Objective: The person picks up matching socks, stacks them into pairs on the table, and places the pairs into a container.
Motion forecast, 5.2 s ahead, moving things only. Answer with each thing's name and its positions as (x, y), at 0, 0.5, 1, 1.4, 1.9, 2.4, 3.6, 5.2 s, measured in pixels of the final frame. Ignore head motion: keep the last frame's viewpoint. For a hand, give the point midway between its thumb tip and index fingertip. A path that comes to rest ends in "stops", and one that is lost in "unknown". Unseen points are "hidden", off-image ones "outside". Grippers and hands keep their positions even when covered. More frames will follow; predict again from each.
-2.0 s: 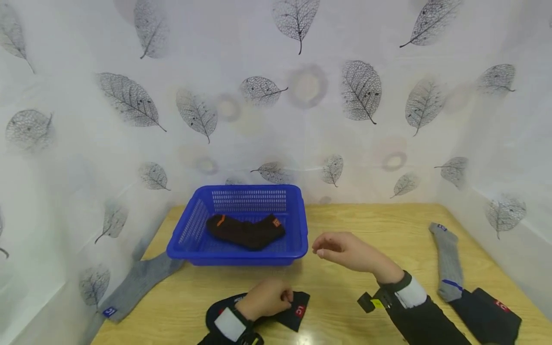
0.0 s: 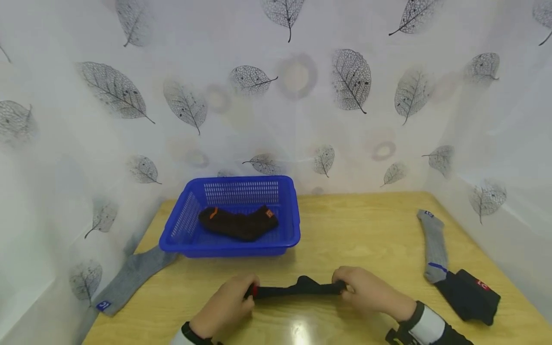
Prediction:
black sock with red logo: (298, 287) (299, 283) (296, 285) (298, 288) (299, 289) (299, 288) (299, 290) (300, 300)
left hand: (254, 296) (256, 276) (253, 274) (272, 270) (299, 287) (283, 288) (276, 291) (267, 292)
right hand: (337, 291) (336, 262) (333, 265) (322, 267) (303, 288) (313, 286) (325, 285) unknown

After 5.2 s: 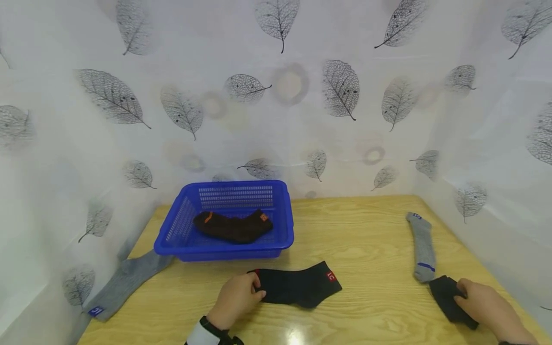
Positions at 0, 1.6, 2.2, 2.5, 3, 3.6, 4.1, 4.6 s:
black sock with red logo: hidden (320, 255) (312, 282) (312, 267) (319, 265) (312, 264) (298, 271) (296, 280)
left hand: (262, 293) (300, 257) (303, 249) (309, 264) (306, 269) (281, 256) (258, 260) (254, 268)

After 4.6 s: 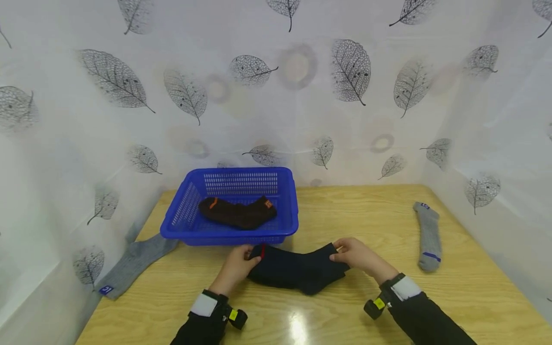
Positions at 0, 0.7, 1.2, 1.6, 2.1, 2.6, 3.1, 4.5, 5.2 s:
left hand: (258, 256) (256, 256) (298, 268) (296, 280) (294, 281) (290, 281) (288, 282) (253, 258) (245, 269)
right hand: (331, 253) (329, 256) (301, 271) (301, 279) (302, 280) (310, 282) (310, 284) (335, 262) (329, 269)

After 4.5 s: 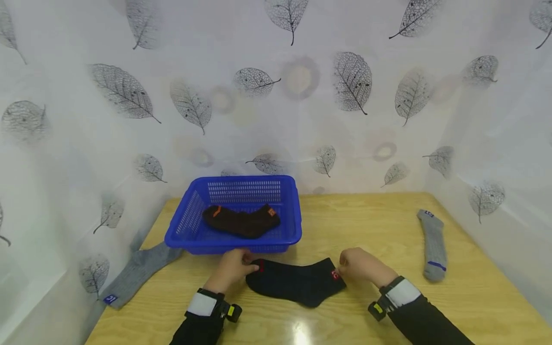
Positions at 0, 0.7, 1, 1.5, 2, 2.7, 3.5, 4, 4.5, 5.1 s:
black sock with red logo: (296, 289) (295, 289) (294, 289) (278, 247) (236, 192) (238, 216) (244, 222) stops
black sock with red logo: (296, 282) (295, 281) (294, 283) (278, 240) (236, 185) (237, 210) (243, 217) stops
left hand: (257, 266) (249, 277) (249, 275) (226, 230) (197, 171) (203, 190) (210, 204) (209, 208) (212, 208) (222, 191)
right hand: (338, 270) (333, 277) (334, 276) (323, 231) (275, 186) (266, 203) (270, 207) (271, 209) (266, 210) (273, 194)

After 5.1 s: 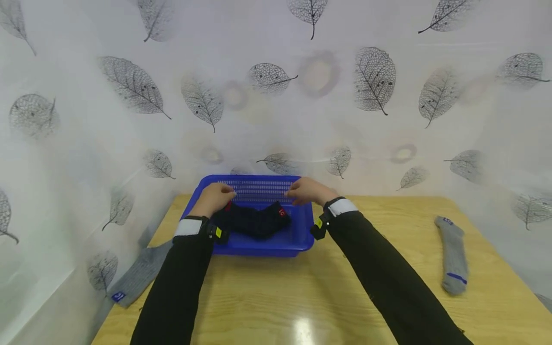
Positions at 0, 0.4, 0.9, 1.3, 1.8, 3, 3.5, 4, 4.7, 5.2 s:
gray sock with blue logo: (143, 271) (143, 271) (160, 260) (171, 263) (213, 290) (316, 307) (311, 300) (316, 305) (318, 308) (326, 309)
left hand: (232, 192) (204, 213) (161, 265) (164, 277) (222, 298) (300, 277) (284, 275) (271, 287) (305, 305) (306, 310)
right hand: (285, 196) (297, 203) (311, 218) (320, 227) (327, 253) (324, 301) outside (353, 335) (332, 311) (349, 310)

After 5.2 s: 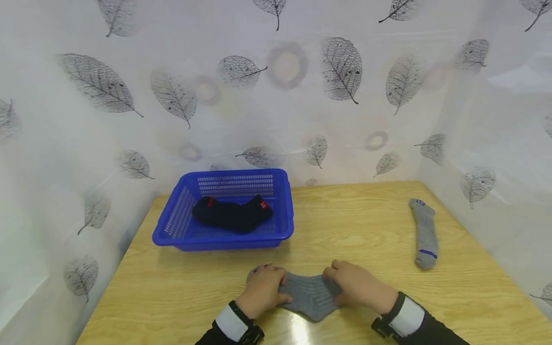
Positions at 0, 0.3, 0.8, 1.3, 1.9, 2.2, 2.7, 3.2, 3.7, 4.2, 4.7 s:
gray sock with blue logo: (306, 293) (306, 291) (307, 290) (307, 290) (307, 290) (309, 299) (310, 307) stops
gray sock with blue logo: (424, 233) (424, 233) (424, 233) (424, 226) (377, 226) (356, 233) (354, 240) (345, 239) (346, 234) (342, 230) (328, 237)
left hand: (287, 296) (285, 294) (281, 290) (282, 288) (285, 297) (285, 307) (290, 306) (286, 303) (292, 296) (298, 279) (298, 256)
right hand: (329, 292) (329, 288) (361, 254) (409, 243) (379, 255) (367, 257) (350, 232) (339, 230) (336, 224) (338, 214) (335, 222)

